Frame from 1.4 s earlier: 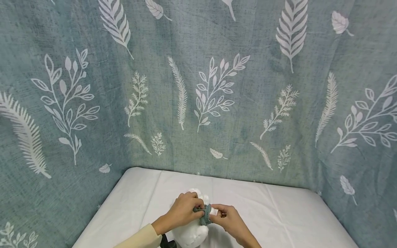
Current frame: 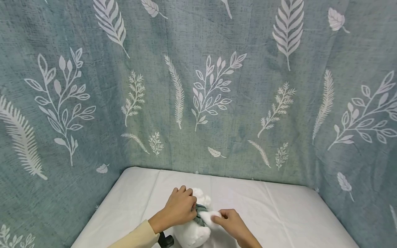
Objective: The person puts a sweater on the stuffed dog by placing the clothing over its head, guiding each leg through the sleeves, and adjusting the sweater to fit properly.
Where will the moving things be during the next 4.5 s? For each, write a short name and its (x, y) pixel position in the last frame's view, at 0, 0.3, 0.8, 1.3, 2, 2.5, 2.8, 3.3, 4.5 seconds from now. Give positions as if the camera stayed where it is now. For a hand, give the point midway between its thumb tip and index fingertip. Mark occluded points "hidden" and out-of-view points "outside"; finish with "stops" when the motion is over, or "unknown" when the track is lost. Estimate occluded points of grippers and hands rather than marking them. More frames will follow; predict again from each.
small green sweater: (200, 214) (201, 213) (203, 214) (203, 215) (206, 208) (201, 207) stops
left hand: (197, 205) (199, 206) (203, 208) (205, 208) (202, 203) (196, 210) (196, 207) (199, 206) (203, 204)
right hand: (217, 216) (218, 217) (212, 215) (211, 214) (219, 220) (223, 215) (216, 215) (212, 212) (208, 207)

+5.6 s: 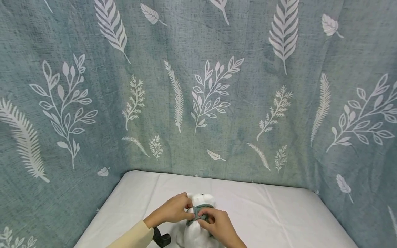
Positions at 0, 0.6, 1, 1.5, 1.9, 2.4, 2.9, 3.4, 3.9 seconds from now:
small green sweater: (200, 211) (203, 217) (204, 213) (200, 214) (197, 212) (199, 213) (196, 218) stops
left hand: (197, 211) (194, 204) (197, 209) (196, 204) stops
right hand: (202, 215) (214, 224) (204, 218) (207, 221) (205, 217) (208, 214) (209, 233) (204, 207) (202, 203)

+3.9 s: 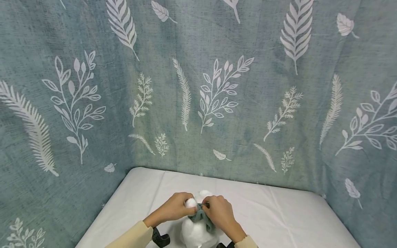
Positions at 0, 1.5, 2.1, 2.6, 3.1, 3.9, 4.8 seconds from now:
white stuffed dog: (198, 225) (194, 220) (204, 202) (205, 203) (206, 206) (204, 209) (204, 210)
small green sweater: (200, 216) (195, 209) (201, 213) (204, 217) (204, 222) stops
left hand: (200, 206) (194, 206) (201, 198) (206, 199) (206, 202) (206, 204) (210, 188)
right hand: (207, 203) (211, 212) (213, 204) (216, 204) (217, 207) (216, 208) (220, 212)

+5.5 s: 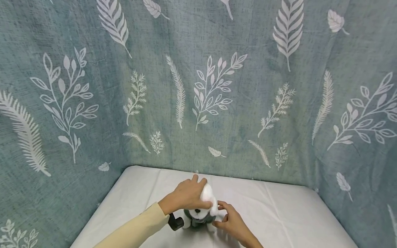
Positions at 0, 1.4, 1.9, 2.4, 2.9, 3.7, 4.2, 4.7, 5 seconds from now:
white stuffed dog: (201, 209) (199, 215) (196, 215) stops
left hand: (213, 191) (206, 203) (202, 203) stops
right hand: (217, 209) (217, 206) (214, 209) (221, 217) (216, 210) (217, 221) (219, 229) (218, 211) (221, 213)

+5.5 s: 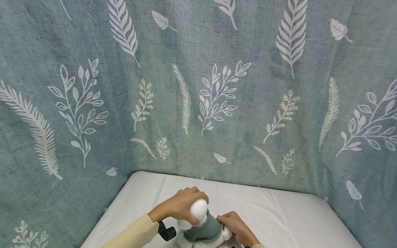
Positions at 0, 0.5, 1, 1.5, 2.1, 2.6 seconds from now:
white stuffed dog: (200, 224) (198, 220) (198, 220) (199, 219) (204, 216) (206, 210)
left hand: (208, 210) (197, 184) (197, 204) (200, 207) (201, 209) (208, 206)
right hand: (222, 218) (223, 216) (209, 234) (201, 234) (208, 225) (220, 215)

